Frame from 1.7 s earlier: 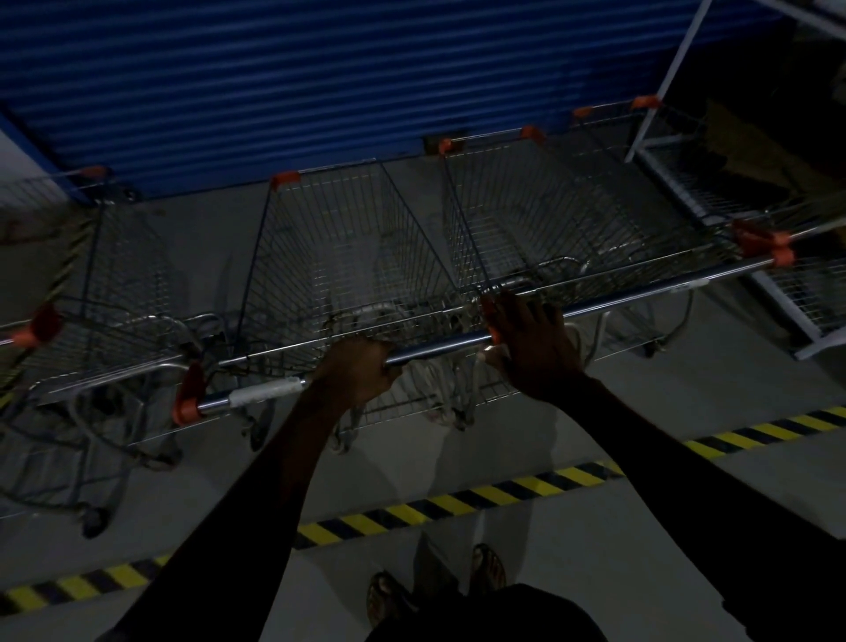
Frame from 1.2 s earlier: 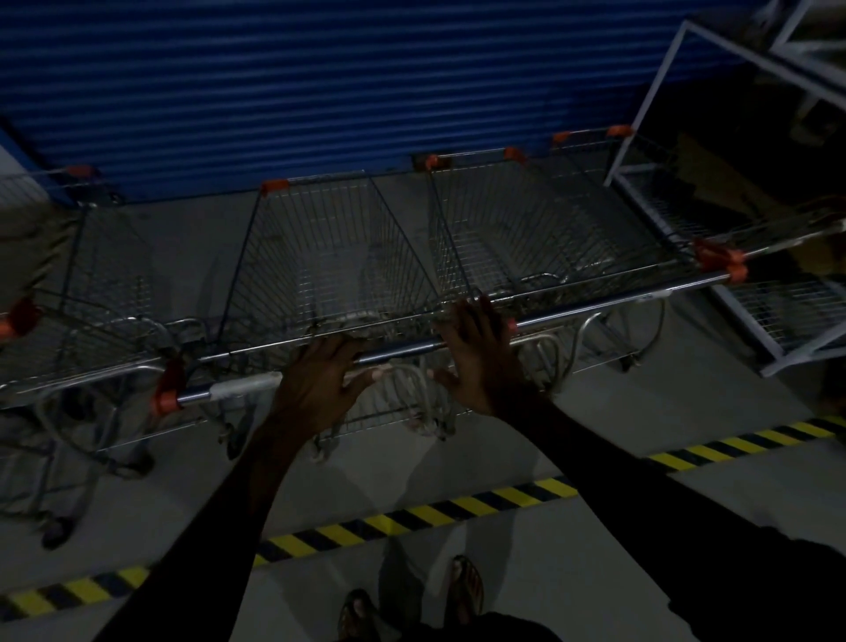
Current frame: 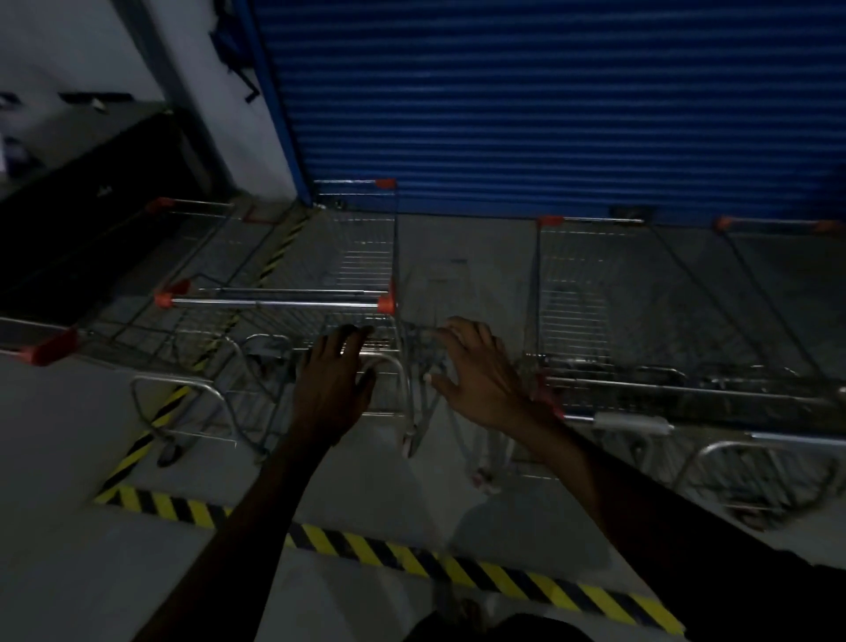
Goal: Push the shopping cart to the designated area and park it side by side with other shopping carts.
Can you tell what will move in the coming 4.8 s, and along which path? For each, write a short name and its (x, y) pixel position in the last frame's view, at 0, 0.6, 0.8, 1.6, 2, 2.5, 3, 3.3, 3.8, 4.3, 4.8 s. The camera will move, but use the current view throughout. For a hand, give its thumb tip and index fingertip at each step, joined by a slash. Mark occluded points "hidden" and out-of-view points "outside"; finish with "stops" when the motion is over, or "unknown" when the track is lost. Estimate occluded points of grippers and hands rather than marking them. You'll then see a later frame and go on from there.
wire shopping cart with orange corners: (324, 265) (326, 268) (330, 268) (358, 300) (373, 321) (386, 325) (417, 318) (407, 318) (396, 312) (381, 321) (320, 329)
left hand: (374, 370)/(364, 332) (298, 351)/(297, 299) (296, 352)/(299, 303) (371, 351)/(373, 336) (384, 383)/(387, 367) (383, 413)/(385, 395) (418, 411)/(420, 389) (418, 414)/(410, 398) (417, 413)/(406, 401) (341, 385)/(339, 373) (145, 405)/(153, 379)
right hand: (434, 378)/(435, 332) (363, 345)/(358, 296) (365, 345)/(360, 302) (449, 352)/(447, 334) (471, 393)/(476, 383) (472, 431)/(486, 400) (507, 434)/(524, 407) (505, 431)/(518, 408) (503, 427)/(519, 402) (402, 439)/(407, 399) (226, 414)/(241, 380)

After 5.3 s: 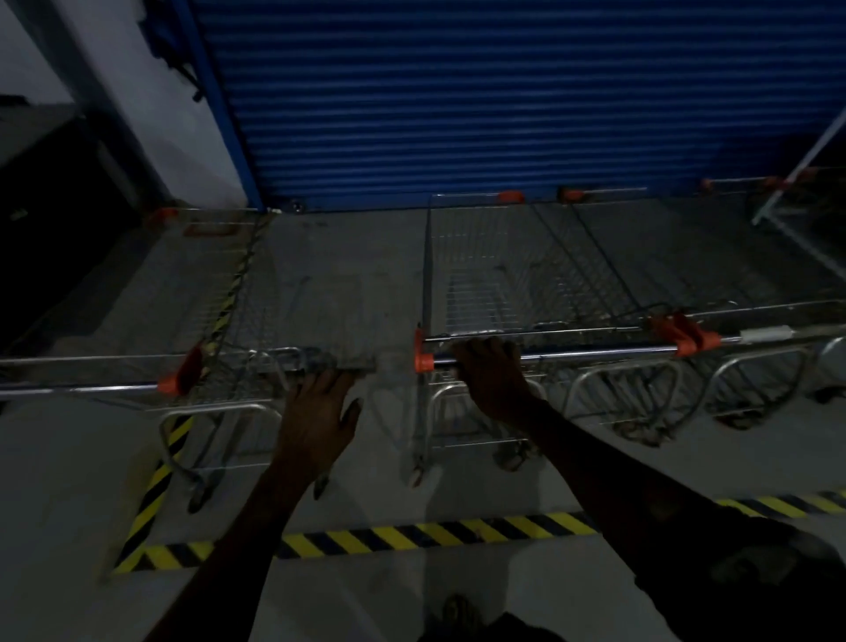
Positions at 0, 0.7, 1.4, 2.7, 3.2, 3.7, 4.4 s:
wire shopping cart with orange corners: (139, 311) (139, 311) (139, 311) (187, 316) (218, 323) (289, 321) (294, 310)
left hand: (361, 398)/(356, 377) (423, 367)/(424, 342) (163, 364)/(168, 319) (124, 410)/(141, 382) unknown
right hand: (459, 371)/(458, 355) (455, 369)/(460, 347) (222, 370)/(235, 336) (217, 366)/(266, 349) (295, 388)/(312, 371) (344, 382)/(345, 373) (382, 388)/(390, 351)

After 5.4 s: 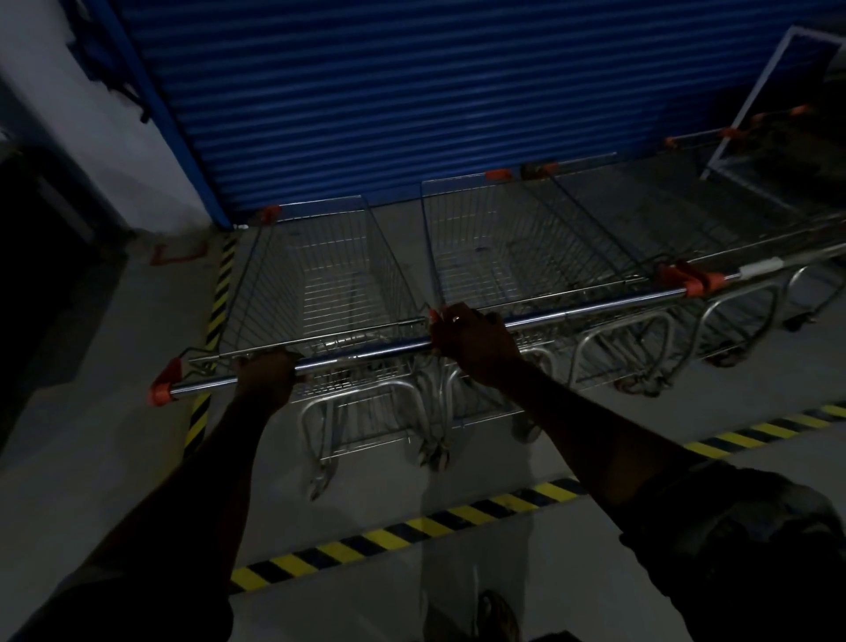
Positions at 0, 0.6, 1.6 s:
right hand: (439, 343)/(435, 317) (437, 336)/(436, 322) (437, 330)/(443, 335)

